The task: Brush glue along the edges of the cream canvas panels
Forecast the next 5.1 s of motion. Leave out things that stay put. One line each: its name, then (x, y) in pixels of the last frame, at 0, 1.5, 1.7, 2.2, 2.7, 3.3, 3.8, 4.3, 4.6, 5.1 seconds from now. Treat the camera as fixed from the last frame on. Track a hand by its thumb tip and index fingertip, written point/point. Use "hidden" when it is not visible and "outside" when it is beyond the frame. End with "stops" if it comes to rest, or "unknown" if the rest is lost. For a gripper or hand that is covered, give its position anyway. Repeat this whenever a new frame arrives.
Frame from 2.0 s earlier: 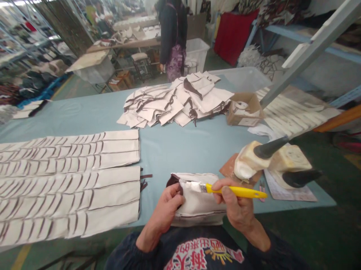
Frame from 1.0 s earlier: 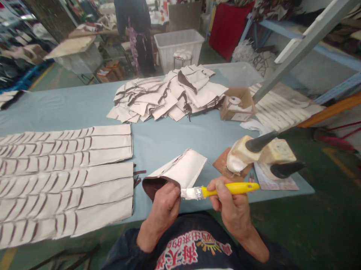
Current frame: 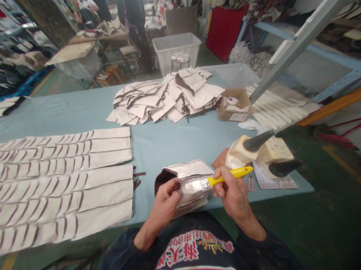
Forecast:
yellow-handled glue brush: (219, 179) (223, 171) (220, 194) (220, 193) (216, 198) (225, 196) (244, 204) (216, 200) (219, 208) (257, 185)
cream canvas panel with brown lining: (185, 184) (189, 201) (187, 202) (188, 200) (188, 199) (193, 206) (203, 222) (196, 211) (194, 208) (188, 175)
left hand: (184, 191)/(190, 186) (183, 206)/(189, 206) (183, 203)/(186, 209) (184, 203)/(192, 195) (184, 202)/(190, 192) (184, 202)/(189, 190) (188, 210)/(194, 202) (189, 205)/(195, 194) (190, 204)/(195, 193) (185, 199)/(193, 200)
right hand: (223, 167)/(215, 178) (223, 165)/(212, 171) (221, 184)/(213, 195) (218, 185)/(209, 196) (214, 187)/(205, 198) (224, 187)/(213, 197) (231, 197)/(220, 203) (210, 198)/(202, 203) (210, 201)/(203, 208) (254, 180)/(239, 181)

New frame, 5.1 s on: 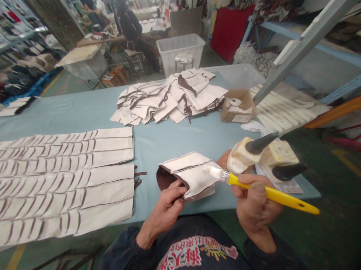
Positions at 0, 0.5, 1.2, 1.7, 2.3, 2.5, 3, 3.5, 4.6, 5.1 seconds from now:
yellow-handled glue brush: (257, 189) (213, 182) (194, 179) (174, 182) (169, 178) (173, 179) (167, 162) (163, 162) (178, 170) (195, 168)
cream canvas panel with brown lining: (188, 176) (181, 183) (178, 183) (180, 181) (180, 180) (180, 181) (177, 181) (177, 180) hidden (174, 176)
left hand: (184, 200)/(192, 201) (175, 209)/(178, 193) (161, 192)/(162, 189) (157, 182)/(163, 186) (151, 180)/(162, 183) (151, 179)/(161, 183) (157, 174)/(157, 179) (155, 174)/(158, 179) unknown
right hand: (254, 184)/(238, 184) (213, 174)/(207, 183) (192, 173)/(190, 180) (172, 177)/(171, 184) (167, 172)/(168, 180) (170, 172)/(170, 180) (165, 156)/(166, 163) (161, 156)/(160, 164) (177, 163)/(177, 170) (196, 161)/(193, 166)

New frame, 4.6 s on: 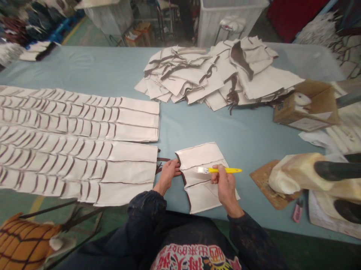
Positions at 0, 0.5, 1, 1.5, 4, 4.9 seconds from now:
yellow-handled glue brush: (217, 170) (249, 177) (318, 196) (321, 219) (244, 188) (220, 184)
cream canvas panel with brown lining: hidden (210, 175) (229, 186) (227, 182) (205, 166) (207, 166)
right hand: (220, 163)/(212, 169) (257, 171)/(243, 173) (324, 184)/(295, 192) (320, 201)/(293, 211) (248, 179)/(239, 185) (222, 178)/(216, 182)

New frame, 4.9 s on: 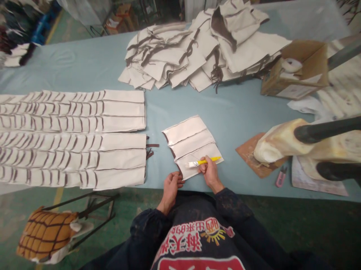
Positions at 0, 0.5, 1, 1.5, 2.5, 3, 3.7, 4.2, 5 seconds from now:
yellow-handled glue brush: (204, 161) (204, 162) (213, 163) (249, 187) (241, 205) (255, 204) (251, 192) (263, 192) (215, 166)
cream canvas panel with brown lining: (192, 147) (193, 147) (196, 150) (203, 155) (205, 158) (206, 159) (206, 161) (209, 169) (194, 188)
left hand: (179, 173)/(180, 174) (181, 170)/(180, 168) (191, 171)/(187, 178) (205, 172)/(204, 181) (210, 172)/(207, 180) (209, 173)/(206, 182) (208, 176)/(206, 185) (211, 177)/(206, 189) (207, 187)/(205, 173)
right hand: (205, 156)/(201, 161) (206, 155)/(201, 160) (216, 155)/(210, 161) (247, 180)/(235, 183) (237, 199)/(229, 201) (245, 197)/(234, 197) (250, 186)/(236, 190) (268, 185)/(250, 188) (228, 158)/(220, 166)

